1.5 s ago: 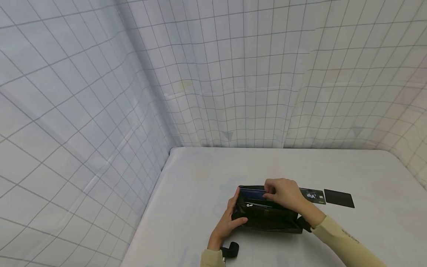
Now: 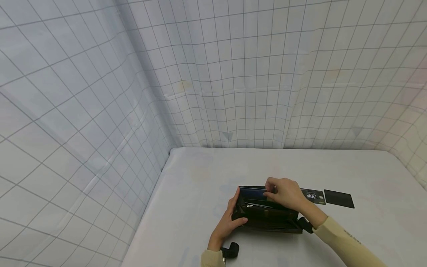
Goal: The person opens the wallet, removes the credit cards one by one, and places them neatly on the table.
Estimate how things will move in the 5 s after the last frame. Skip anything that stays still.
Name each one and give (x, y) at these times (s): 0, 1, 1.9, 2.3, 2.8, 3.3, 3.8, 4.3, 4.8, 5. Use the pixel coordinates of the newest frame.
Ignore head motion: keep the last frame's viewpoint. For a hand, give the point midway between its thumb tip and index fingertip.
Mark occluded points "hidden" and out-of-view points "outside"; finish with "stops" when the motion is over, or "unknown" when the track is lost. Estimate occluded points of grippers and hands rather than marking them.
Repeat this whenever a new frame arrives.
blue card: (254, 194) (257, 191) (263, 185) (270, 182) (282, 177) (297, 177) (305, 182) (310, 191) (312, 201) (313, 205)
right hand: (259, 194) (260, 188) (266, 183) (272, 180) (286, 173) (301, 174) (310, 179) (313, 186) (314, 197) (314, 202)

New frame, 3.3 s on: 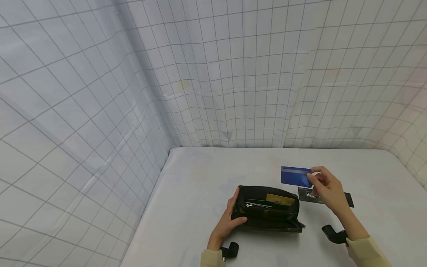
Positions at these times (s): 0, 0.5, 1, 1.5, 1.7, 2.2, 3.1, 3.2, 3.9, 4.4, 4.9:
blue card: (296, 177) (307, 181) (311, 190) (313, 200) (314, 205) (316, 209) (315, 211) stops
right hand: (301, 173) (310, 179) (313, 186) (313, 197) (314, 201) (316, 206) (318, 210) stops

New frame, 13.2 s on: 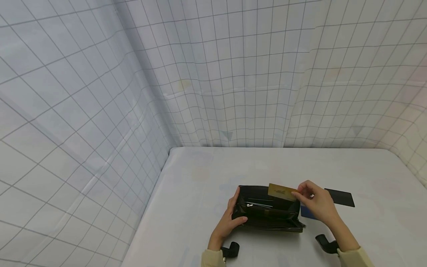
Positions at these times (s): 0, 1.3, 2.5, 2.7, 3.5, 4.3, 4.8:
gold card: (282, 192) (290, 190) (313, 187) (322, 191) (339, 203) (347, 214) (347, 216)
right hand: (289, 194) (294, 189) (318, 185) (326, 188) (342, 198) (350, 209) (350, 211)

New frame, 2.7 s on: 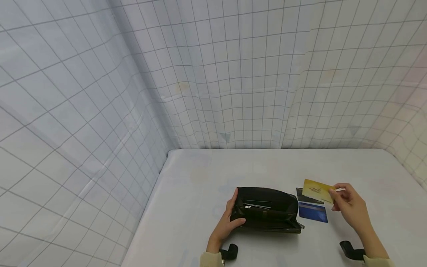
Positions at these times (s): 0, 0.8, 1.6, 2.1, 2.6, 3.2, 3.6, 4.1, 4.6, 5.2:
gold card: (318, 191) (336, 203) (344, 214) stops
right hand: (323, 188) (340, 198) (348, 209) (348, 211) (348, 216) (351, 216) (350, 215) (350, 214) (319, 196) (267, 205)

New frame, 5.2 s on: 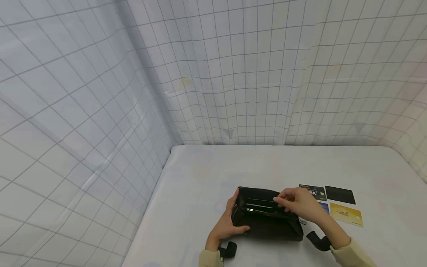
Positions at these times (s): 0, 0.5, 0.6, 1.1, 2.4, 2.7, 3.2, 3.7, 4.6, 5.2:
black card with silver chip: (261, 203) (261, 204) (261, 204) (261, 204) (262, 205) (263, 204) (264, 204) (265, 203) (266, 202) (272, 200)

